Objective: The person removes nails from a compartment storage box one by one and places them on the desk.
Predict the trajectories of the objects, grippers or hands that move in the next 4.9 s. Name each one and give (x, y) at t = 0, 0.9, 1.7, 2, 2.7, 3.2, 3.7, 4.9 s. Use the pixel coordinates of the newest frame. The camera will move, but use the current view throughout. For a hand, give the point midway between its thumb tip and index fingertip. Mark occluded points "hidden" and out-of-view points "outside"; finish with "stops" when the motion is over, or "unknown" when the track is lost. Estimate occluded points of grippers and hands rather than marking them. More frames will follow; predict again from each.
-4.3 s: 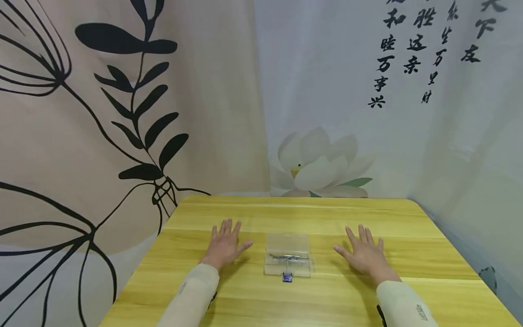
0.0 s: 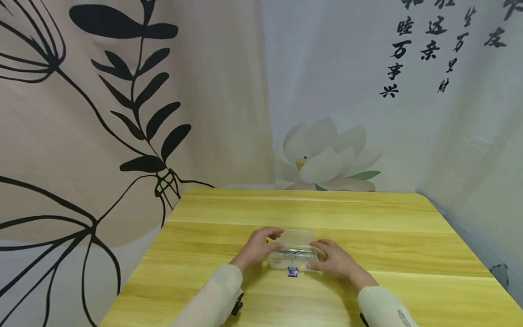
left hand: (279, 238) (283, 244) (285, 249) (286, 249) (290, 246) (290, 248) (290, 250) (290, 253)

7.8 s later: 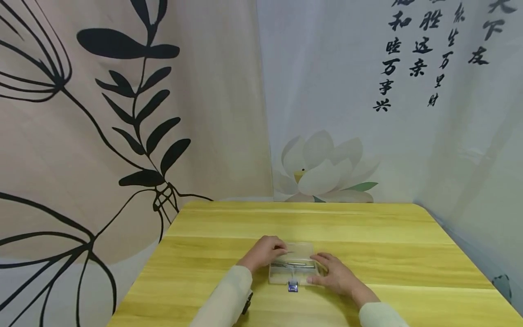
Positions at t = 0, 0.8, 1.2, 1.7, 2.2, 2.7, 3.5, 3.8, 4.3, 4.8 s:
thin silver nail: (285, 252) (244, 247) (241, 253) (238, 259) stops
left hand: (282, 252) (243, 249) (237, 257) (234, 260) (235, 261) (242, 249) (270, 244) (281, 247) (289, 252) (290, 258)

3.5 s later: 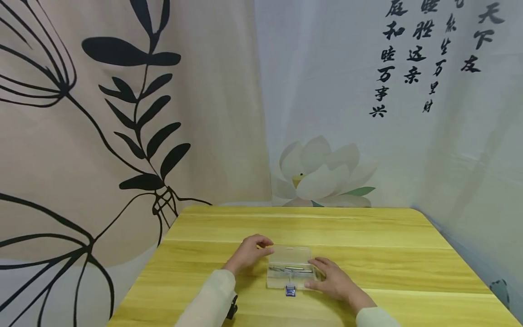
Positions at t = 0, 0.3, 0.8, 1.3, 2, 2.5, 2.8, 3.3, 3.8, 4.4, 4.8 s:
left hand: (268, 247) (279, 250) (287, 256) (288, 262) (286, 267) (285, 268) (284, 269) (284, 269) stops

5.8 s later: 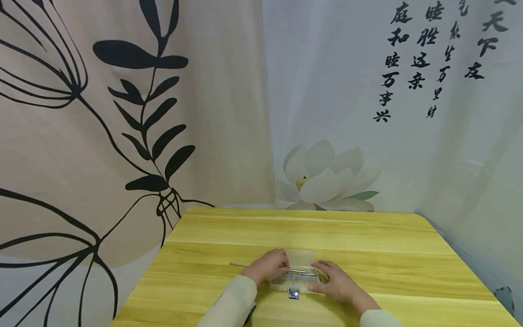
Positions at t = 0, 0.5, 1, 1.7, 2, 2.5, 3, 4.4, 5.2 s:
thin silver nail: hidden (283, 260) (272, 249) (245, 257) (240, 261) (238, 265) (238, 269) hidden (237, 267)
left hand: (283, 271) (279, 263) (267, 250) (235, 255) (229, 260) (225, 264) (226, 265) (252, 252) (285, 258)

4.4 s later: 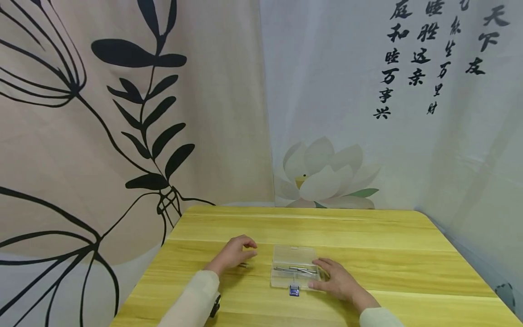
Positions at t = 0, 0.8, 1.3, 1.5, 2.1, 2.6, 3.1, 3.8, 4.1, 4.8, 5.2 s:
left hand: (252, 250) (285, 256) (293, 262) (294, 264) (294, 267) (294, 269) (293, 269) (293, 271) (293, 272) (292, 271) (288, 262)

